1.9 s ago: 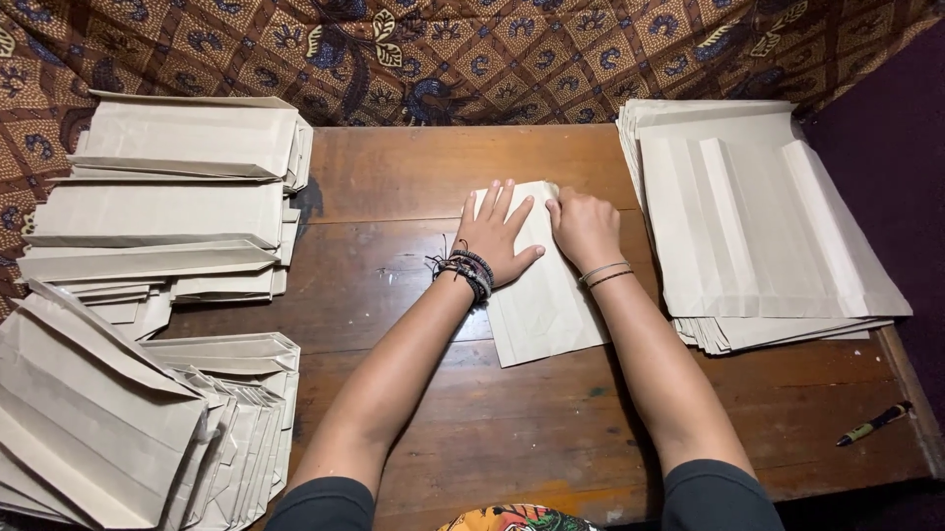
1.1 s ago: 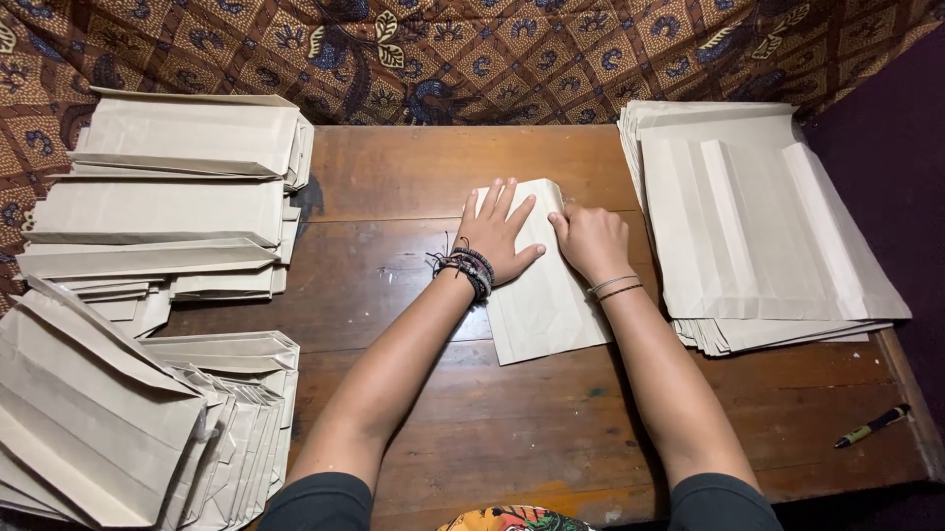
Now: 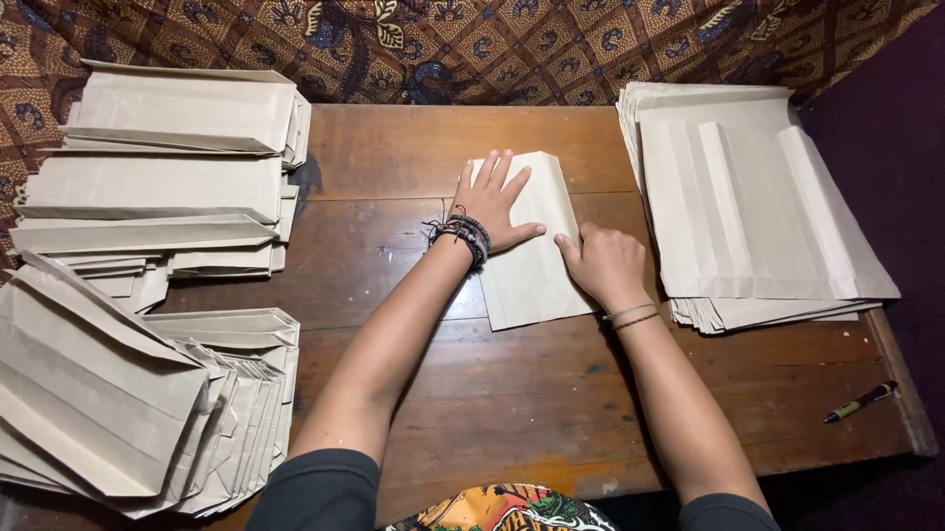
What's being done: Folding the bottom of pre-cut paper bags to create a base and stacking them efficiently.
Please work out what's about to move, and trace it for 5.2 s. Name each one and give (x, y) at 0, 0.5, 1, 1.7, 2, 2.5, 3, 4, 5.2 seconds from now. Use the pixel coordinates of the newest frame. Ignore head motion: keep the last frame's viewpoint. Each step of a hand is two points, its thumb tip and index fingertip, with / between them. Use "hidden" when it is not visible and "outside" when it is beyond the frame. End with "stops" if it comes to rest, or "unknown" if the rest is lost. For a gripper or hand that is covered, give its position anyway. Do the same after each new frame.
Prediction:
beige paper bag: (526, 237) (526, 237) (526, 237) (518, 235) (515, 234) (514, 229) stops
left hand: (546, 227)/(527, 172) (547, 228)/(527, 172) (547, 229)/(528, 172) (547, 226)/(539, 173) (538, 211)/(543, 162) (545, 213)/(543, 161) (546, 200)/(546, 156) (552, 204)/(543, 157) (554, 207)/(543, 157)
right hand: (562, 242)/(587, 251) (572, 263)/(595, 278) (576, 282)/(602, 300) (544, 201)/(556, 173) (531, 204)/(548, 169) (531, 236)/(549, 193) (520, 253)/(547, 205) (546, 175)/(541, 150) (557, 201)/(551, 172)

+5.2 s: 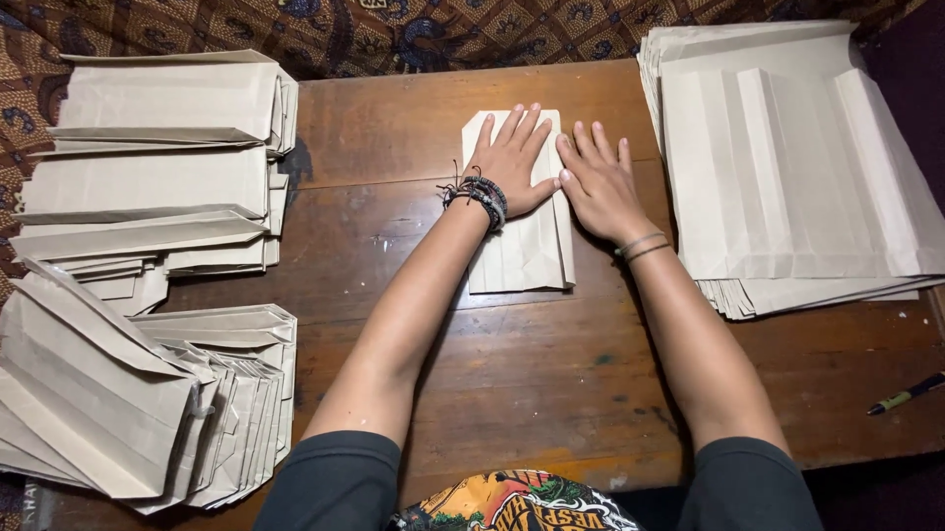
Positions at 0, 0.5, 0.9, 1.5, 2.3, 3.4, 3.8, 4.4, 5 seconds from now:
beige paper bag: (517, 199) (516, 200) (516, 201) (514, 199) (509, 186) (508, 177) (505, 210) (503, 238) (504, 237)
left hand: (560, 181)/(548, 124) (558, 181)/(554, 127) (558, 187)/(553, 129) (562, 193)/(551, 141) (555, 208)/(551, 136) (548, 194)/(549, 127) (550, 231)/(551, 161) (552, 260)/(545, 188) (549, 260)/(546, 186)
right hand: (563, 173)/(558, 140) (557, 191)/(557, 153) (556, 160)/(557, 132) (550, 161)/(553, 134) (548, 234)/(551, 188) (545, 310)/(545, 250) (552, 238)/(554, 194) (537, 194)/(552, 154) (535, 233)/(552, 185)

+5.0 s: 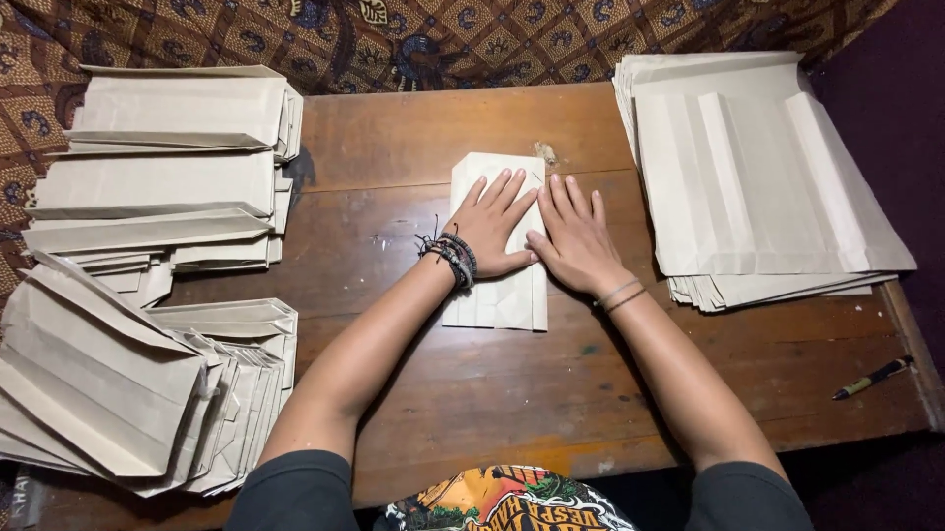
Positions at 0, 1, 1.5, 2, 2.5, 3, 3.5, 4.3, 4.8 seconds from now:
beige paper bag: (496, 239) (499, 233) (494, 236) (486, 188) (496, 154) (508, 155) (519, 154) stops
left hand: (539, 259)/(535, 192) (542, 253)/(537, 188) (537, 262)/(528, 237) (516, 243)/(495, 215) (493, 199)/(510, 179) (508, 188)/(507, 184) (515, 191)/(508, 197) (512, 187)/(507, 191) (514, 188)/(509, 188)
right hand: (526, 234)/(541, 192) (540, 376)/(534, 326) (534, 212)/(527, 184) (531, 178)/(553, 151) (523, 194)/(532, 148) (526, 189)/(516, 180) (516, 202)/(504, 187) (511, 205)/(505, 183) (524, 196)/(509, 180)

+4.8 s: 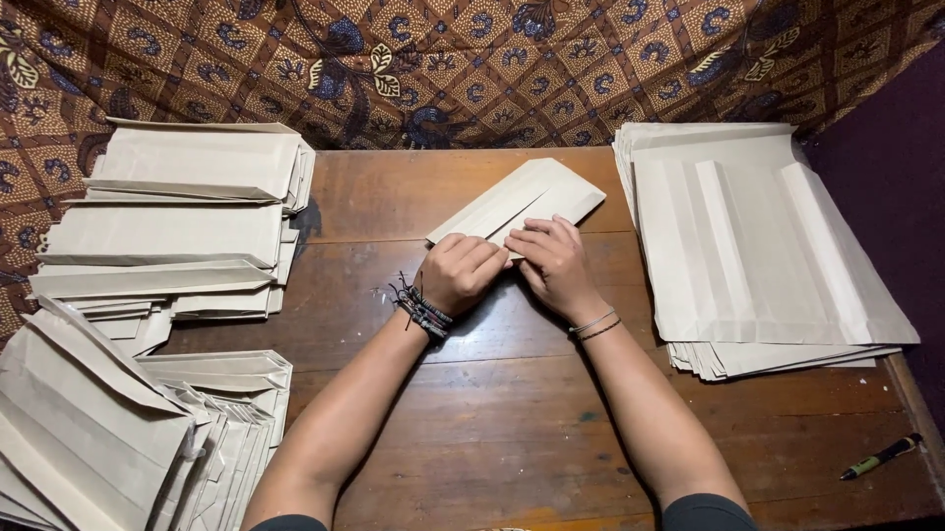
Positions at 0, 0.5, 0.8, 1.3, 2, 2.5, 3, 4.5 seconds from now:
beige paper bag: (517, 217) (528, 215) (524, 215) (516, 220) (484, 223) (475, 219) (461, 221) (433, 213)
left hand: (509, 255)/(504, 254) (500, 249)/(496, 248) (492, 242)/(492, 242) (483, 246)/(479, 249) (487, 251)/(482, 257) (495, 259)/(489, 258) (497, 263)/(491, 264) (504, 244)/(499, 210)
right hand: (520, 258)/(506, 243) (527, 250)/(517, 239) (521, 251)/(517, 241) (517, 253)/(518, 248) (513, 257)/(516, 255) (508, 260)/(511, 262) (510, 262)/(511, 263) (523, 244)/(518, 239)

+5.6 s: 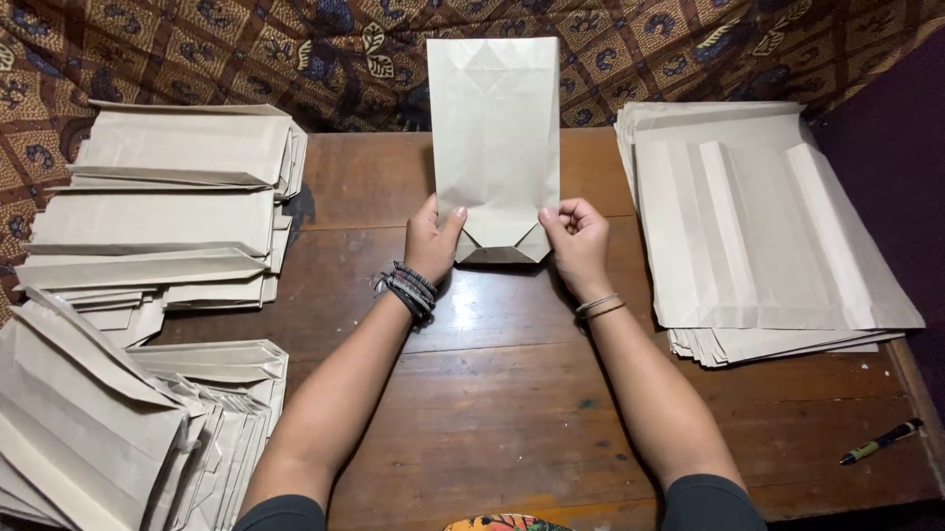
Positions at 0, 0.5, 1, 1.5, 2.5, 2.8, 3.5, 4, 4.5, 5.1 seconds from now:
beige paper bag: (496, 152) (509, 183) (513, 196) (515, 196) (510, 247) (515, 255) (533, 270) (533, 269) (527, 253) (518, 236)
left hand: (462, 205)/(464, 200) (482, 230)/(482, 228) (467, 210)/(481, 216) (471, 213)/(485, 214) (478, 220)/(490, 226) (479, 227)/(490, 234) (495, 254)/(511, 246) (489, 259)/(512, 244) (478, 247)/(503, 228) (475, 226)/(490, 211)
right hand: (543, 209)/(550, 209) (544, 213)/(539, 230) (543, 212)/(544, 240) (556, 202)/(561, 234) (549, 209)/(556, 239) (566, 206)/(558, 216) (588, 191)/(577, 205) (590, 185)/(577, 182) (572, 199)/(566, 206) (553, 213)/(547, 227)

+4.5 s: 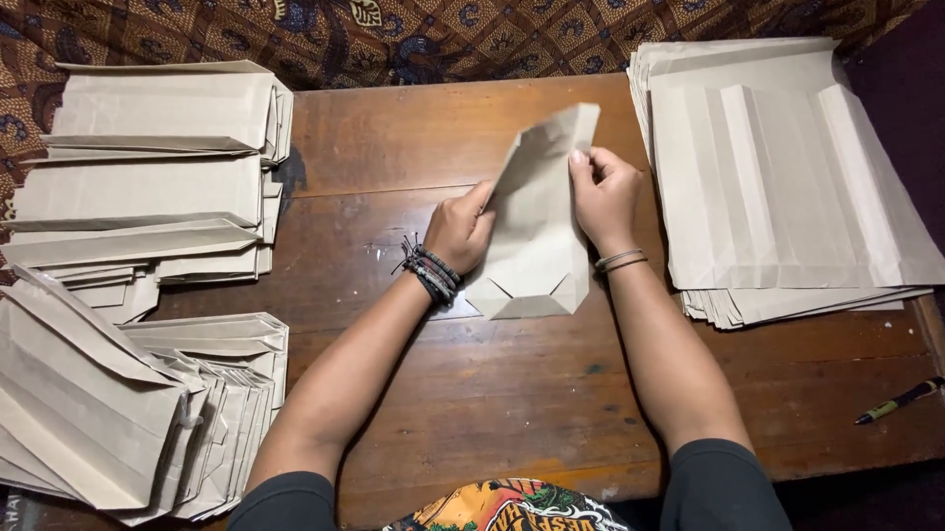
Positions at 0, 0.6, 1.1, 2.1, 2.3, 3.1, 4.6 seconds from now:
beige paper bag: (533, 215) (523, 198) (519, 191) (503, 153) (521, 130) (517, 120) (502, 121)
left hand: (481, 211)/(507, 190) (477, 188)/(493, 171) (472, 190)/(487, 172) (463, 166)/(466, 150) (474, 174)/(484, 172) (458, 176)/(467, 177) (456, 168)/(468, 171)
right hand: (581, 155)/(574, 164) (561, 172)/(554, 187) (549, 178)/(550, 192) (554, 176)/(566, 205) (565, 167)/(565, 198) (542, 179)/(554, 213) (575, 158)/(548, 176)

